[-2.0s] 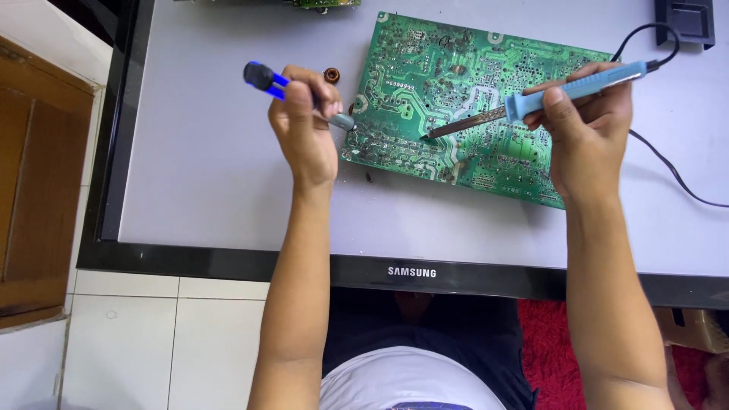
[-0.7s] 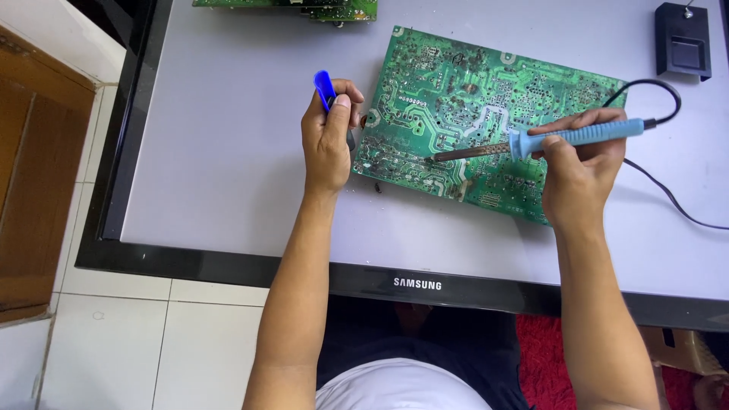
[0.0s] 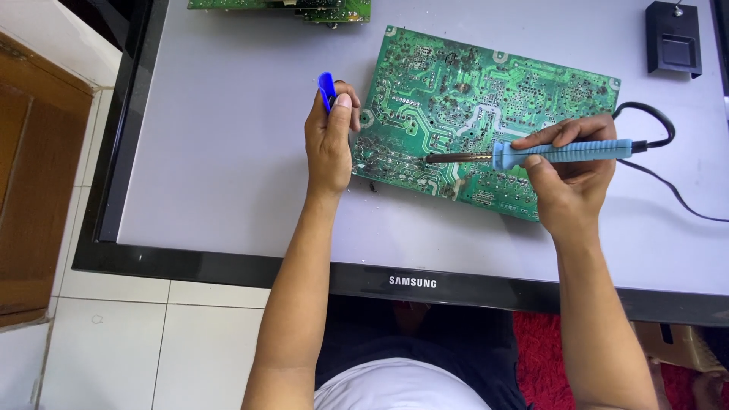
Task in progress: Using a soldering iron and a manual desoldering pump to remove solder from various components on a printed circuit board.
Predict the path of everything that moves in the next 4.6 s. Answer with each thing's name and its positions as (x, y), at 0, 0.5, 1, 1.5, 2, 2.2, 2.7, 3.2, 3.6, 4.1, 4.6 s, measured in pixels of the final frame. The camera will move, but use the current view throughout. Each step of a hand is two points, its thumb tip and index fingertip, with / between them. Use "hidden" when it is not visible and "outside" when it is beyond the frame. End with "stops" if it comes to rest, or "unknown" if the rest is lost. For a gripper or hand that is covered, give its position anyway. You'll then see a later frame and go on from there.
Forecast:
light blue soldering iron: (530, 154) (525, 161) (561, 143) (573, 144) (582, 134) (546, 133) (522, 127) (507, 104) (501, 103) (484, 107) (475, 116)
blue and grey desoldering pump: (336, 112) (289, 105) (386, 106) (410, 113) (320, 102) (290, 110) (323, 117) (336, 118) (330, 121) (321, 124) (319, 123)
left hand: (344, 98)/(357, 109) (290, 91)/(301, 95) (397, 92)/(410, 101) (427, 102)/(440, 113) (341, 83)/(335, 78) (275, 99)/(309, 111) (318, 101)/(344, 131) (346, 110)/(360, 117) (336, 109)/(348, 122) (325, 111)/(337, 123) (325, 111)/(336, 122)
right hand: (530, 153)/(563, 140) (530, 165)/(560, 150) (575, 147)/(604, 135) (590, 145)/(619, 133) (604, 129)/(626, 121) (567, 128)/(586, 120) (537, 118)/(558, 109) (509, 85)/(553, 85) (494, 87)/(544, 80) (469, 108)/(490, 91) (470, 128)/(478, 109)

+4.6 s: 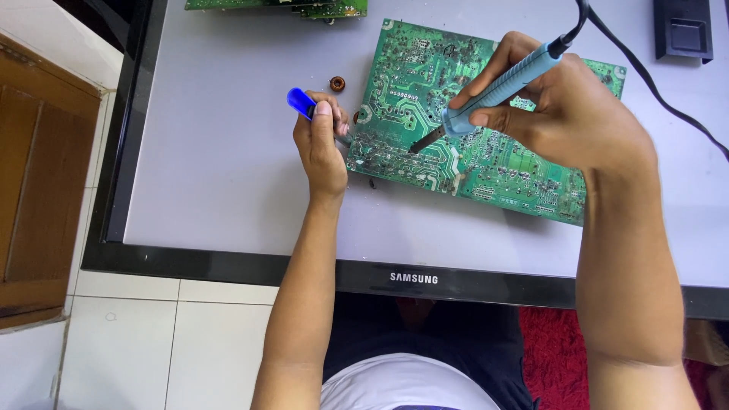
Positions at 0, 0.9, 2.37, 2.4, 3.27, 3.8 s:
light blue soldering iron: (476, 107) (469, 100) (487, 124) (486, 120) (530, 118) (572, 105)
blue and grey desoldering pump: (319, 118) (288, 118) (355, 117) (358, 118) (381, 113) (401, 98)
left hand: (324, 106)/(336, 118) (285, 106)/(302, 115) (358, 105)/(370, 116) (359, 105)/(372, 116) (388, 97)/(402, 111) (449, 108)/(428, 99)
right hand: (471, 120)/(479, 100) (457, 110)/(452, 104) (477, 135)/(485, 117) (474, 131)/(484, 115) (537, 109)/(555, 101) (578, 91)/(594, 86)

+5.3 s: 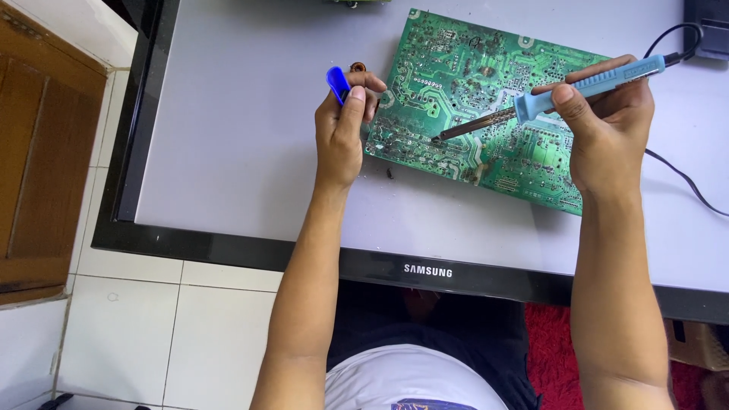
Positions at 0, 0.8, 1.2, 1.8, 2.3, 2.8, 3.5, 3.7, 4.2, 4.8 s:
light blue soldering iron: (547, 100) (544, 99) (525, 87) (513, 81) (484, 93) (495, 75) (508, 97) (497, 82) (530, 104) (539, 118)
blue and grey desoldering pump: (349, 106) (341, 105) (345, 107) (346, 108) (319, 94) (347, 99) (343, 107) (340, 116) (366, 106) (385, 110)
left hand: (359, 91)/(383, 91) (349, 91)/(366, 111) (355, 95)/(365, 112) (355, 96)/(370, 113) (320, 78)/(336, 96) (341, 82)/(360, 103) (348, 95)/(364, 106) (350, 108)/(360, 117) (372, 93)/(381, 102) (391, 96)/(401, 106)
right hand: (554, 84)/(575, 79) (550, 82)/(574, 80) (521, 68)/(557, 68) (501, 57)/(541, 50) (458, 85)/(508, 95) (483, 45)/(520, 42) (488, 86)/(524, 86) (477, 64)/(521, 72) (529, 89)/(552, 93) (553, 96)/(569, 107)

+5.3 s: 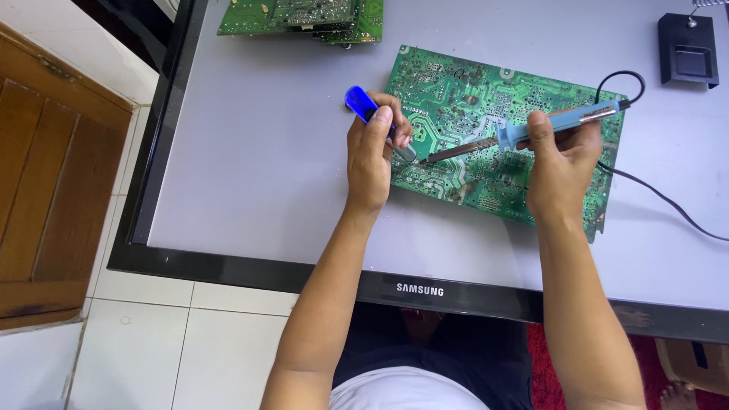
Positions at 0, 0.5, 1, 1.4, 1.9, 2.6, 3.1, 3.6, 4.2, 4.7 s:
light blue soldering iron: (524, 132) (573, 121) (524, 122) (505, 113) (477, 103) (466, 117) (467, 125) (466, 126) (485, 110) (513, 122)
blue and grey desoldering pump: (382, 124) (415, 112) (301, 127) (321, 135) (326, 128) (327, 125) (322, 128) (320, 129) (340, 118) (378, 125)
left hand: (386, 112)/(398, 121) (442, 117)/(437, 114) (296, 111)/(315, 125) (292, 122)/(336, 149) (325, 114)/(347, 127) (330, 114)/(345, 120) (321, 115)/(333, 124) (318, 117)/(334, 127) (335, 106)/(354, 114) (377, 114)/(389, 123)
right hand: (537, 112)/(549, 120) (596, 101)/(603, 110) (538, 107)/(545, 107) (505, 101)/(519, 96) (459, 102)/(486, 91) (456, 128)/(456, 124) (461, 139)/(456, 126) (459, 140)/(450, 135) (465, 110)/(487, 105) (504, 115)/(521, 106)

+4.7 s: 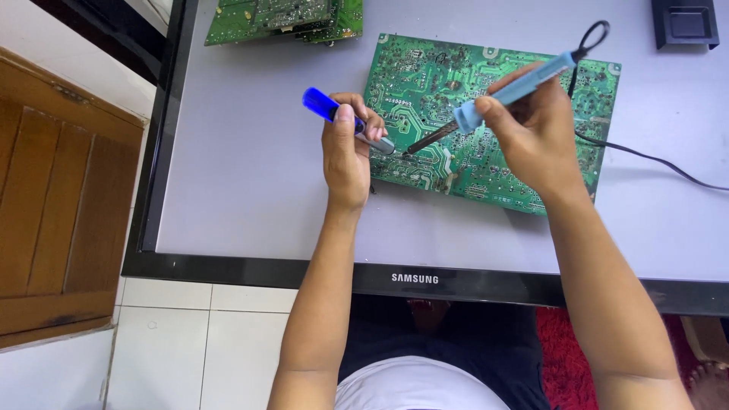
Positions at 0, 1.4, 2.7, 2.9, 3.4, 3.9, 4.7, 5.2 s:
light blue soldering iron: (487, 106) (531, 103) (449, 103) (438, 105) (449, 106) (458, 98) (463, 102) (472, 105)
blue and grey desoldering pump: (350, 121) (352, 108) (305, 141) (304, 141) (308, 135) stops
left hand: (346, 110)/(361, 118) (377, 99)/(378, 94) (304, 129)/(326, 136) (303, 129)/(323, 139) (309, 124)/(326, 122) stops
right hand: (477, 100)/(495, 89) (533, 89)/(549, 83) (431, 111)/(447, 98) (424, 113)/(429, 105) (441, 119)/(440, 108) (443, 105)/(450, 94) (446, 106)/(459, 96) (454, 110)/(469, 96)

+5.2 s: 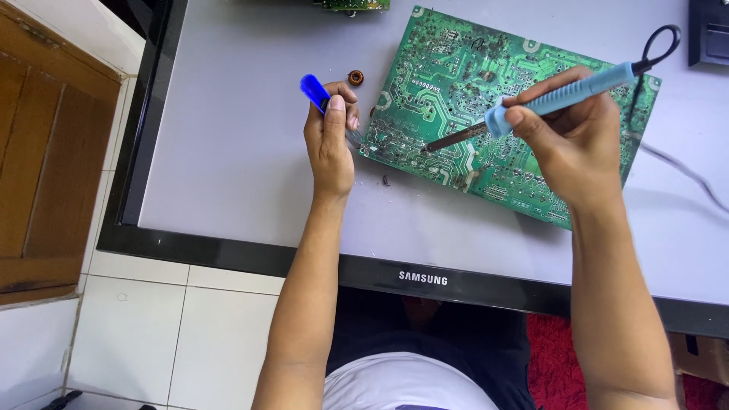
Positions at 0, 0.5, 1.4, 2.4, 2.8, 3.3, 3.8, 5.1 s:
light blue soldering iron: (526, 109) (552, 118) (520, 132) (510, 132) (509, 133) (515, 132) (520, 131) (655, 124)
blue and grey desoldering pump: (330, 110) (328, 107) (332, 114) (332, 108) (319, 111) (353, 107) (362, 107) (412, 96)
left hand: (337, 101)/(354, 102) (334, 97)/(352, 102) (325, 96)/(347, 113) (336, 95)/(356, 99) (321, 99)/(337, 104) (346, 91)/(368, 104) (372, 95)/(387, 72) (443, 98)/(445, 78)
right hand: (506, 112)/(524, 98) (556, 108)/(572, 106) (502, 142)/(518, 128) (489, 145)/(494, 140) (490, 145)/(494, 143) (498, 143)/(504, 139) (503, 142)/(509, 137) (660, 119)/(679, 112)

